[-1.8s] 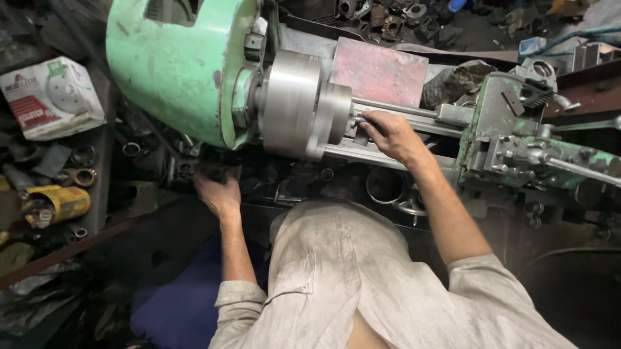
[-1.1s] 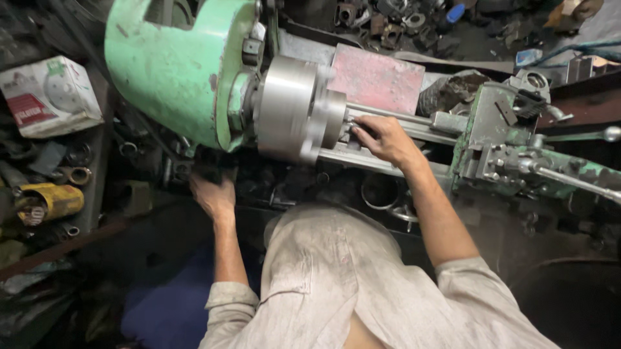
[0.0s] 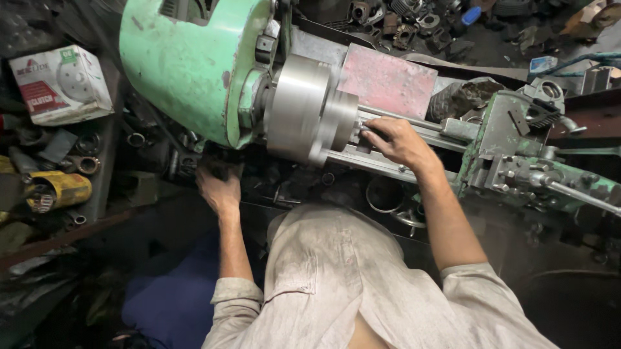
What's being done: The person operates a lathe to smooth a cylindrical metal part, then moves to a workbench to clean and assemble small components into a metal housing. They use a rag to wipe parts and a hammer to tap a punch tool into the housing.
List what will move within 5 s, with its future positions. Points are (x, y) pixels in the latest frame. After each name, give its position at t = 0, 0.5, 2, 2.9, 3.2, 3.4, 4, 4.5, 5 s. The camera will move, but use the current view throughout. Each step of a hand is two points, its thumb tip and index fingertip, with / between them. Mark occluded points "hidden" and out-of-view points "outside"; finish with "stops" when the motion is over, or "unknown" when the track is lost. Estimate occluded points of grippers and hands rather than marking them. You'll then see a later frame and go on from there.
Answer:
short dark piece of emery cloth: (364, 142) (363, 141) (387, 138) (362, 138) (362, 140) (366, 140) (371, 141) (366, 138) (364, 138)
right hand: (365, 136)/(365, 126) (365, 136)/(365, 126) (390, 134)/(393, 124) (362, 134)/(363, 124) (364, 134)/(365, 127) (368, 135)/(368, 127) (374, 136)/(375, 129) (366, 135)/(367, 125) (367, 135)/(368, 127)

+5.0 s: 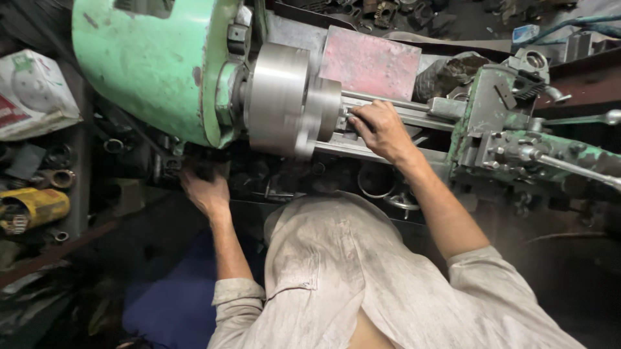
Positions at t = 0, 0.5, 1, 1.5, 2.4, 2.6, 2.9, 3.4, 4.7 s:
short dark piece of emery cloth: (350, 126) (353, 126) (349, 126) (364, 140) (348, 126) (351, 127) (361, 135) (350, 126) (305, 188)
right hand: (353, 123)/(354, 114) (354, 121)/(354, 111) (350, 122)/(350, 113) (363, 136)/(364, 129) (348, 121)/(349, 112) (352, 122)/(353, 113) (359, 132)/(360, 124) (350, 122)/(351, 111) (303, 190)/(308, 184)

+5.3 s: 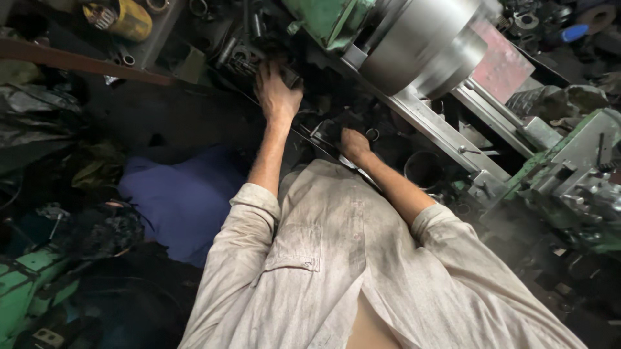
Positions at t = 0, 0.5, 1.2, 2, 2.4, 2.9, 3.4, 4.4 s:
long grey emery cloth strip: hidden (342, 126) (450, 146) (464, 115) (451, 112) (446, 113) (442, 111) (380, 160)
right hand: (330, 139)/(339, 134) (355, 147)/(364, 148) (447, 148)/(461, 132) (474, 98)/(479, 88) (469, 89)/(475, 82) (466, 88)/(471, 79) (463, 88)/(470, 78) (380, 136)/(388, 129)

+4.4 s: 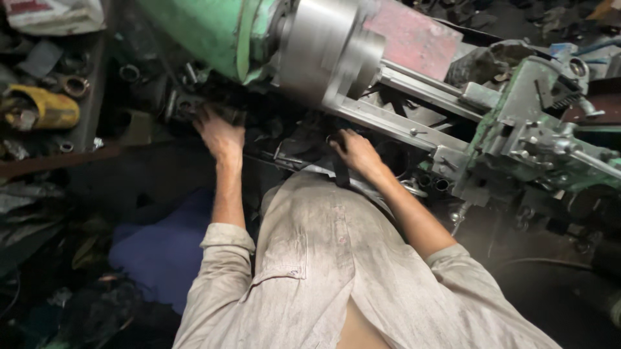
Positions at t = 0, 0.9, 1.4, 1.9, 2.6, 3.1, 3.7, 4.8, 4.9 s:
T-handle chuck key: (285, 159) (285, 159) (285, 159) (285, 159) (281, 155) (312, 161) (368, 143) (407, 45) (396, 46)
left hand: (245, 109)/(206, 99) (226, 111)/(204, 102) (235, 117)/(200, 98) (214, 103)/(204, 99) (218, 109)/(205, 107) (197, 96)/(199, 106) (195, 129)/(186, 116) (334, 23)/outside (314, 55)/(295, 37)
right hand: (332, 143)/(338, 134) (254, 135)/(255, 118) (278, 165)/(263, 148) (341, 159)/(342, 149) (261, 169)/(266, 152) (304, 168)/(308, 165) (371, 138)/(366, 139) (410, 46)/(417, 42) (399, 52)/(407, 50)

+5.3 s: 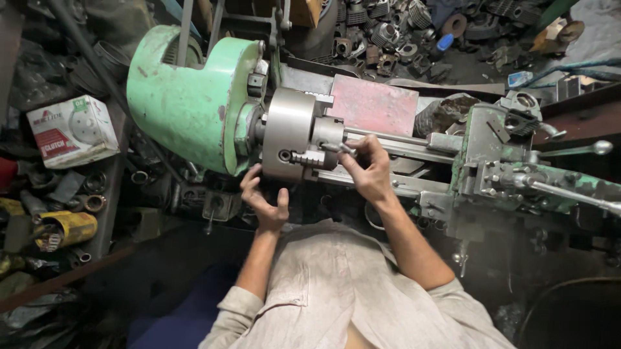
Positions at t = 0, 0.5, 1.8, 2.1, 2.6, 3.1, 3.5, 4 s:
small cylindrical metal part: hidden hidden (345, 148) (350, 140) (397, 170) (366, 181) (355, 197) (302, 242)
T-handle chuck key: (336, 147) (329, 140) (350, 117) (343, 98) (372, 214) hidden hidden hidden
left hand: (283, 188)/(256, 179) (335, 171)/(337, 147) (354, 121)/(331, 103) (340, 98)/(329, 96) (348, 225)/(353, 219) (335, 213)/(332, 201) (342, 223)/(344, 223) (294, 263)/(295, 257)
right hand: (341, 154)/(351, 150) (323, 171)/(328, 130) (365, 138)/(362, 130) (350, 144)/(349, 134) (397, 166)/(399, 156) (376, 181)/(365, 173) (357, 200)/(351, 193) (304, 246)/(299, 242)

